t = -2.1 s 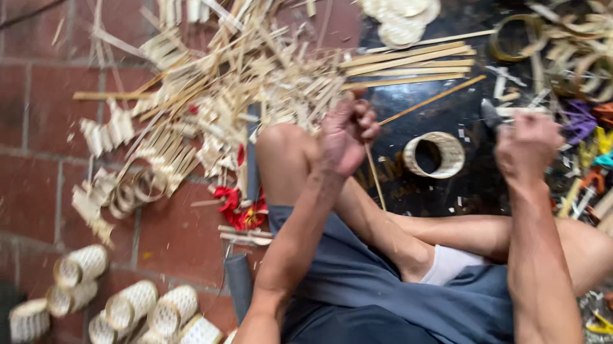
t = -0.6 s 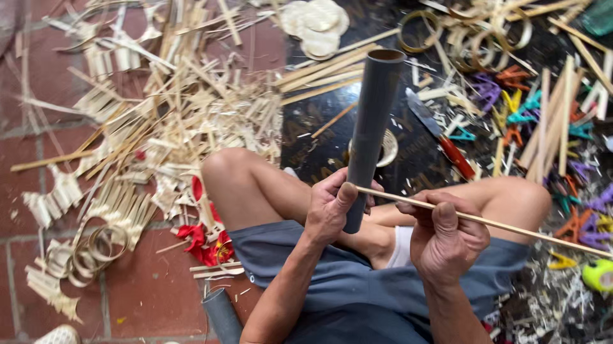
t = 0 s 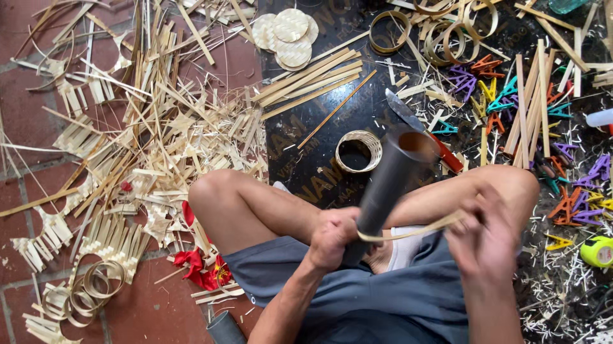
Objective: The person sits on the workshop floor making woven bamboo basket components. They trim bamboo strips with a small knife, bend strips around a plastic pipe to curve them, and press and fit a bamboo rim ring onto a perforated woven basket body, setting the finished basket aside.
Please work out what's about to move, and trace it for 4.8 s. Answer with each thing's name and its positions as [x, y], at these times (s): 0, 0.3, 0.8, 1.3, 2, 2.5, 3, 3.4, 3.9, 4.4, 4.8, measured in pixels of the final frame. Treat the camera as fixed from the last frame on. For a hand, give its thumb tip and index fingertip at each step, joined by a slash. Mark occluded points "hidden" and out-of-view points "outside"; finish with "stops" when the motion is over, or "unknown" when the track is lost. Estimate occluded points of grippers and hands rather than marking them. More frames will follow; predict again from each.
long narrow grey plastic pipe: [385, 191] [429, 219] [352, 146] [414, 237] [382, 164] [300, 154] [227, 206] [207, 200] [203, 186] stops
thin bamboo rim strip: [412, 232] [397, 188] [353, 190] [372, 247] [314, 182] [286, 194] [349, 143] [381, 136] [387, 163] [328, 195] [296, 217]
left hand: [350, 226]/[376, 224] [367, 236]/[379, 236] [334, 180]/[354, 186] [352, 238]/[364, 224] [336, 206]/[351, 207] [292, 203]/[289, 186] [228, 235]/[210, 222] [211, 200]/[193, 193] [283, 219]/[276, 217] [309, 240]/[314, 228] [283, 236]/[285, 231]
right hand: [488, 196]/[481, 184] [399, 130]/[390, 138] [399, 233]/[403, 214] [360, 200]/[358, 202] [357, 210]/[371, 168] [307, 201]/[290, 168] [329, 123]/[320, 115] [341, 144]/[332, 138] [355, 166]/[357, 161] [308, 225]/[296, 218] [447, 185]/[445, 176]

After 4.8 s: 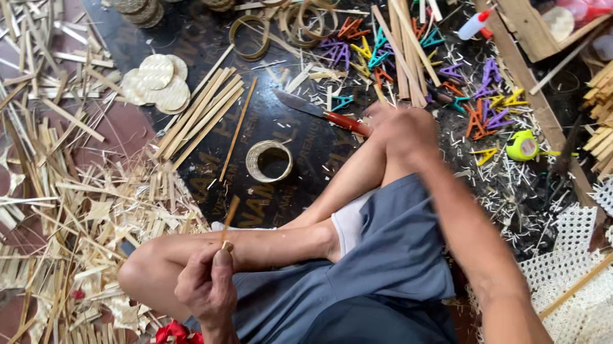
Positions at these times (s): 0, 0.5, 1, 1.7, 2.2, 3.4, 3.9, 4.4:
thin bamboo rim strip: [228, 229] [257, 223] [258, 219] [289, 206] [276, 215] [299, 231] [267, 238] [247, 227]
dark metal pliers: hidden hidden [482, 58] [447, 160] [329, 216] [343, 217] [361, 213] [331, 207]
left hand: [222, 252]/[223, 247] [260, 230]/[264, 231] [260, 230]/[266, 232] [286, 213]/[293, 204] [287, 218]/[290, 208] [265, 249]/[251, 244] [175, 218]/[183, 194] [284, 220]/[286, 205]
right hand: [361, 132]/[356, 125] [432, 90]/[437, 77] [487, 71]/[480, 65] [453, 182]/[451, 179] [344, 232]/[330, 217] [358, 245]/[358, 244] [365, 225]/[354, 216] [346, 220]/[341, 211]

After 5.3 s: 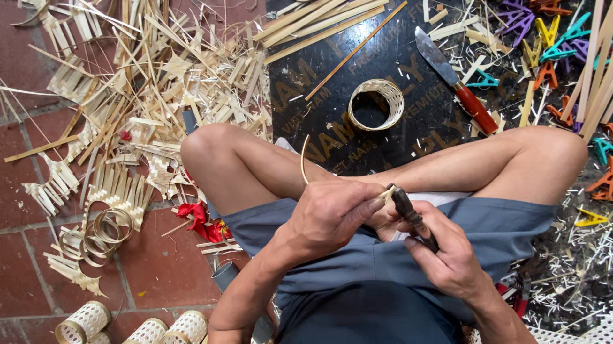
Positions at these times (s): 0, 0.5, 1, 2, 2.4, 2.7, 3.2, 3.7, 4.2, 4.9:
thin bamboo rim strip: [311, 186] [305, 192] [305, 195] [322, 182] [337, 170] [357, 184] [506, 202] [522, 219] [436, 198] [425, 158]
dark metal pliers: [412, 216] [411, 224] [408, 222] [398, 237] [581, 225] [568, 251] hidden hidden hidden hidden
perforated woven bamboo basket: [375, 104] [375, 104] [375, 104] [375, 104] [375, 104] [375, 104] [371, 107] [372, 114] [376, 123] [376, 123]
left hand: [377, 204]/[382, 193] [378, 207]/[378, 196] [375, 213]/[377, 200] [377, 226]/[372, 219] [298, 171]/[310, 166] [269, 152]/[284, 151] [402, 129]/[385, 110] [342, 142]/[338, 138] [346, 127]/[335, 107] [327, 178]/[334, 167]
right hand: [412, 238]/[410, 225] [410, 239]/[417, 236] [415, 241]/[415, 232] [406, 263]/[408, 260] [564, 246]/[567, 246] [555, 240]/[565, 242] outside/[593, 244] [602, 245]/[569, 240] [537, 198]/[522, 193] [523, 147]/[497, 137]

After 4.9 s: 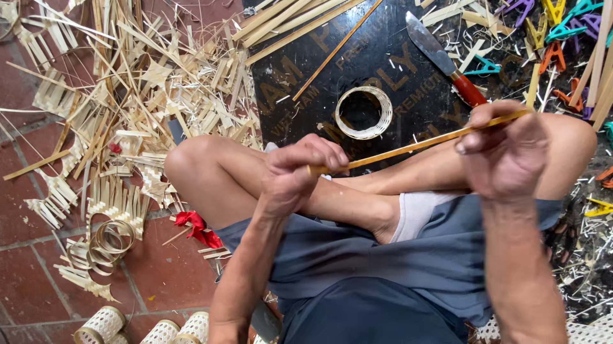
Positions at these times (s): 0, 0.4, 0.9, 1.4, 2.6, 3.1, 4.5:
thin bamboo rim strip: [420, 145] [365, 109] [361, 96] [359, 98] [363, 94] [360, 107] [364, 133]
perforated woven bamboo basket: [364, 113] [364, 113] [362, 118] [359, 119] [362, 113] [362, 121] [359, 125]
left hand: [314, 173]/[320, 162] [351, 174]/[361, 167] [347, 160]/[354, 150] [350, 140]/[350, 143] [355, 145]/[351, 131] [356, 157]/[353, 149] [355, 186]/[365, 171]
right hand: [529, 126]/[499, 116] [387, 170]/[389, 157] [382, 158]/[378, 149] [383, 160]/[377, 152] [367, 135]/[374, 138] [380, 152]/[377, 150] [388, 174]/[374, 160]

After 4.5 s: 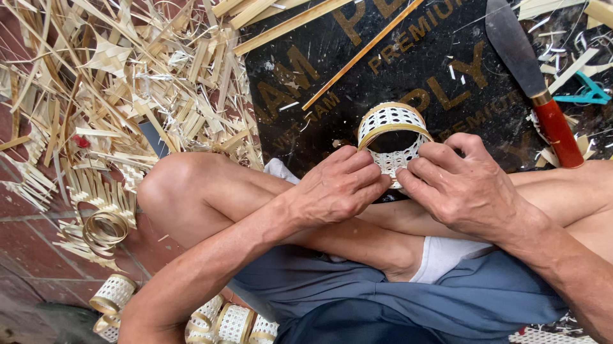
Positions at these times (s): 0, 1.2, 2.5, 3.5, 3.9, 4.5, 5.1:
thin bamboo rim strip: [394, 127] [400, 104] [392, 159] [409, 140] [408, 126] [411, 122] [426, 105]
perforated woven bamboo basket: [394, 143] [402, 134] [392, 161] [408, 149] [405, 143] [412, 137] [417, 137]
left hand: [372, 194]/[387, 179] [384, 175]/[395, 164] [361, 211]/[372, 197] [360, 188]/[373, 176] [358, 181]/[375, 161] [370, 158]/[375, 131] [413, 111]/[423, 93]
right hand: [416, 188]/[401, 168] [420, 136]/[430, 113] [406, 206]/[403, 197] [406, 194]/[410, 180] [412, 194]/[407, 183] [373, 174]/[383, 167] [434, 118]/[433, 101]

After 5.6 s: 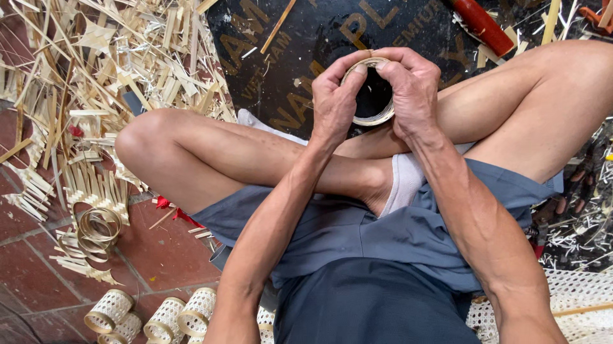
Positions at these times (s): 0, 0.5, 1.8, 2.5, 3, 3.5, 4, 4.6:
thin bamboo rim strip: [371, 61] [375, 51] [365, 93] [379, 191] [363, 110] [369, 123] [365, 115] [357, 92]
perforated woven bamboo basket: [370, 92] [374, 86] [365, 130] [361, 145] [366, 144] [369, 158] [365, 149] [360, 131]
left hand: [362, 68]/[370, 54] [351, 55]/[369, 48] [331, 100]/[345, 90] [367, 211]/[330, 176] [346, 119]/[357, 108] [349, 126]/[359, 124] [345, 112]/[357, 112] [324, 85]/[355, 92]
right hand: [382, 67]/[375, 56] [390, 56]/[382, 48] [378, 108]/[382, 86] [395, 156]/[415, 151] [375, 116]/[370, 107] [375, 130]/[365, 117] [374, 121]/[363, 109] [381, 96]/[381, 94]

